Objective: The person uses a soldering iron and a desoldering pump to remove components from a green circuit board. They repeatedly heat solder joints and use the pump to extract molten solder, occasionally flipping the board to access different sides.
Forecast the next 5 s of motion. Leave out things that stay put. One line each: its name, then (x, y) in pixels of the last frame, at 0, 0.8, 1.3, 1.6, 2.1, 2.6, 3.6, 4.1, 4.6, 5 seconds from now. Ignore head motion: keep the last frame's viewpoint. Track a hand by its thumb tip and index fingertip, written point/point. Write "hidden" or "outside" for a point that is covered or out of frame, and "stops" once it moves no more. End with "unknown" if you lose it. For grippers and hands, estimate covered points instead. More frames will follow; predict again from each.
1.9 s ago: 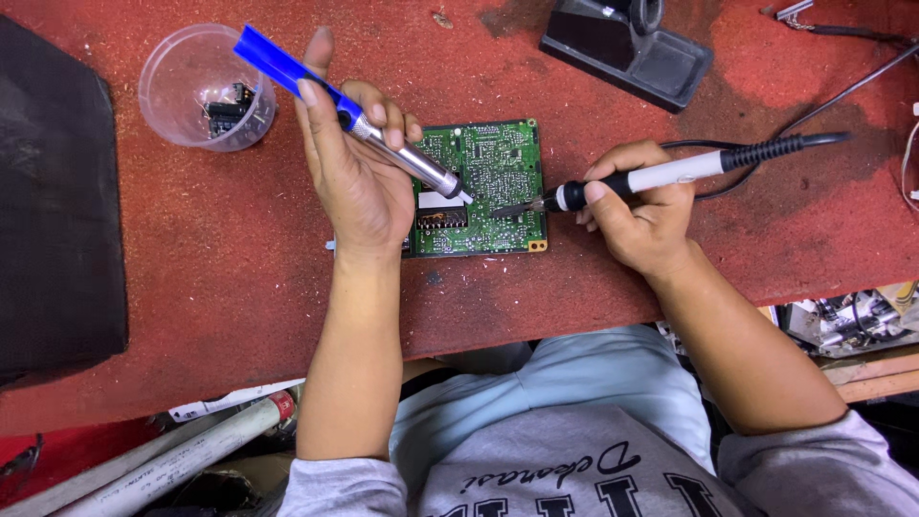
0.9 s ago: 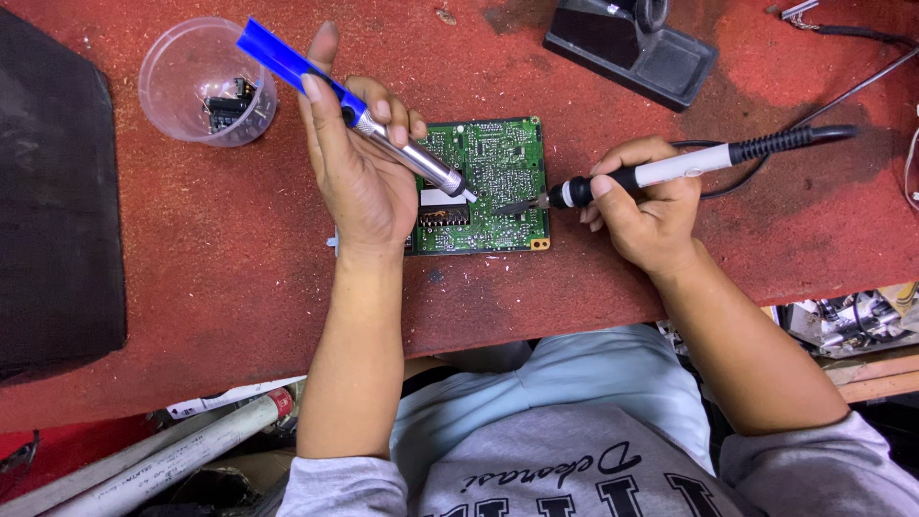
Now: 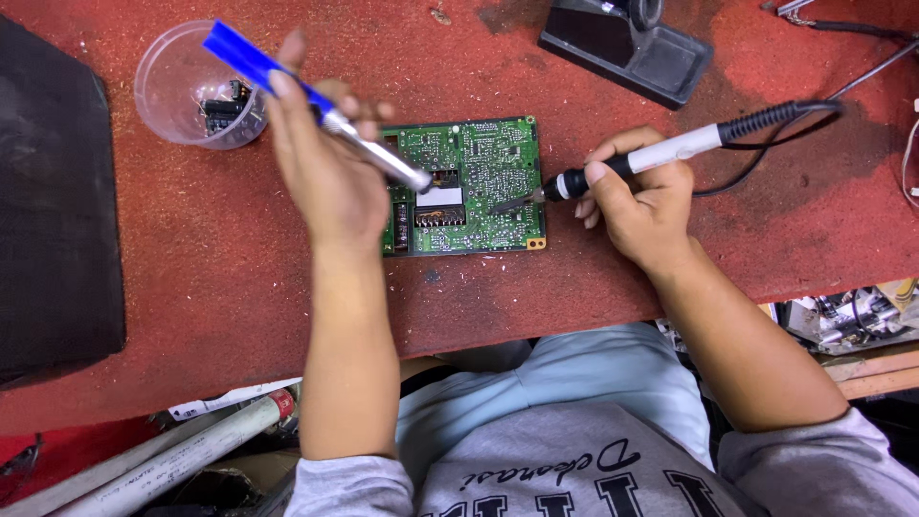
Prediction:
blue and silver desoldering pump: (327, 113) (295, 174) (328, 188) (386, 124) (377, 139) (378, 140) (382, 139) (382, 141) (388, 142) (390, 142)
white and black soldering iron: (638, 159) (642, 144) (647, 133) (645, 138) stops
green circuit board: (439, 190) (442, 195) (450, 209) (446, 202) stops
left hand: (282, 84)/(302, 42) (251, 133)/(276, 117) (261, 169)/(288, 124) (320, 94)/(368, 54) (311, 111)/(360, 73) (316, 115)/(366, 76) (324, 114)/(373, 77) (325, 114)/(374, 78) (331, 115)/(380, 79) (332, 115)/(381, 80)
right hand: (590, 163)/(599, 159) (597, 150)/(601, 146) (605, 137)/(610, 138) (605, 139)/(611, 143) stops

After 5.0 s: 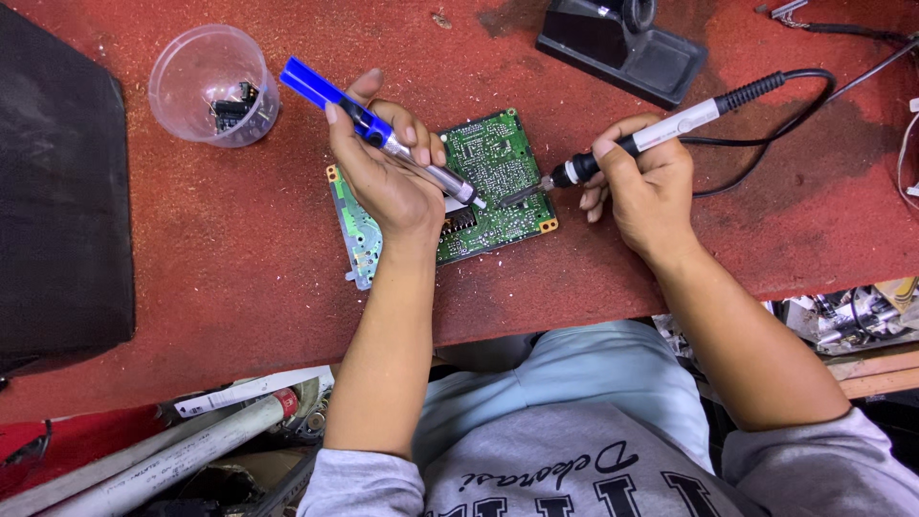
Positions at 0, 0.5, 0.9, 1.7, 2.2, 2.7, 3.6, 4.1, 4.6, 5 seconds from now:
blue and silver desoldering pump: (386, 138) (387, 138) (398, 134) (399, 128) (420, 122) (452, 117) (373, 123) (357, 166) (310, 157) (334, 152)
white and black soldering iron: (639, 139) (643, 140) (641, 140) (638, 142) (648, 139) (671, 129) (640, 145) stops
left hand: (331, 111)/(379, 78) (335, 111)/(381, 78) (369, 113)/(387, 74) (387, 113)/(391, 71) (440, 117)/(410, 60) (468, 118)/(455, 64) (361, 114)/(350, 63) (246, 181)/(367, 171) (261, 134)/(219, 71) (280, 125)/(276, 56)
right hand: (600, 141)/(609, 143) (601, 140)/(608, 143) (601, 142)/(608, 145) (597, 144)/(605, 147) (607, 139)/(616, 140) (628, 125)/(636, 127) (598, 146)/(606, 148) stops

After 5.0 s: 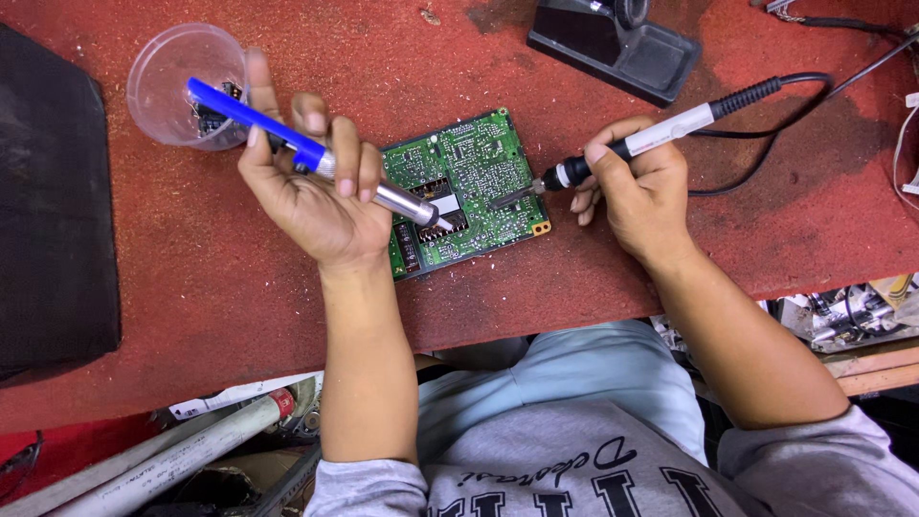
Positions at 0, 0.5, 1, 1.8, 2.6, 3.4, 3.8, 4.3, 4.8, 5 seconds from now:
blue and silver desoldering pump: (319, 158) (325, 160) (326, 161) (329, 160) (331, 160) (335, 158) (335, 158) (341, 157) (359, 150) (359, 150)
left hand: (261, 133)/(254, 60) (267, 129)/(273, 61) (269, 131)/(278, 62) (271, 130)/(279, 64) (274, 130)/(282, 61) (276, 127)/(286, 60) (280, 127)/(292, 62) (281, 128)/(301, 64) (302, 127)/(331, 64) (305, 128)/(330, 65)

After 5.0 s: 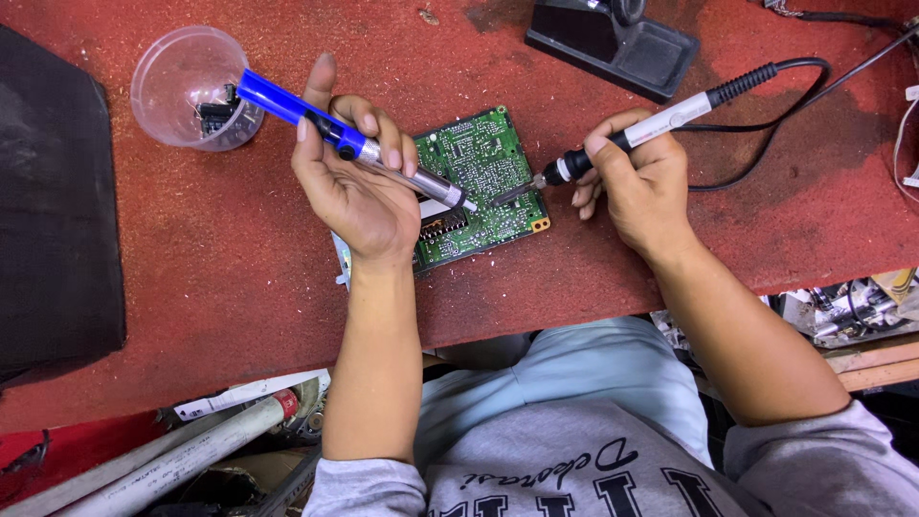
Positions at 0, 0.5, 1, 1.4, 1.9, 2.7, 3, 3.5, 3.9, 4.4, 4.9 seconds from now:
blue and silver desoldering pump: (359, 146) (365, 144) (369, 144) (393, 142) (457, 138) (347, 151) (349, 151) (345, 173) (363, 166) (380, 160) (375, 163)
white and black soldering iron: (632, 134) (629, 135) (629, 134) (649, 127) (681, 114) (633, 135) stops
left hand: (305, 124)/(330, 61) (317, 125)/(336, 61) (329, 125)/(343, 63) (370, 125)/(373, 68) (481, 146)/(455, 79) (255, 136)/(327, 90) (258, 134)/(328, 91) (217, 170)/(326, 183) (299, 122)/(325, 45) (334, 117)/(328, 42) (329, 121)/(350, 51)
right hand: (591, 139)/(598, 142) (588, 139)/(597, 141) (589, 138)/(597, 140) (607, 127)/(614, 127) (645, 105)/(648, 109) (592, 138)/(599, 142) stops

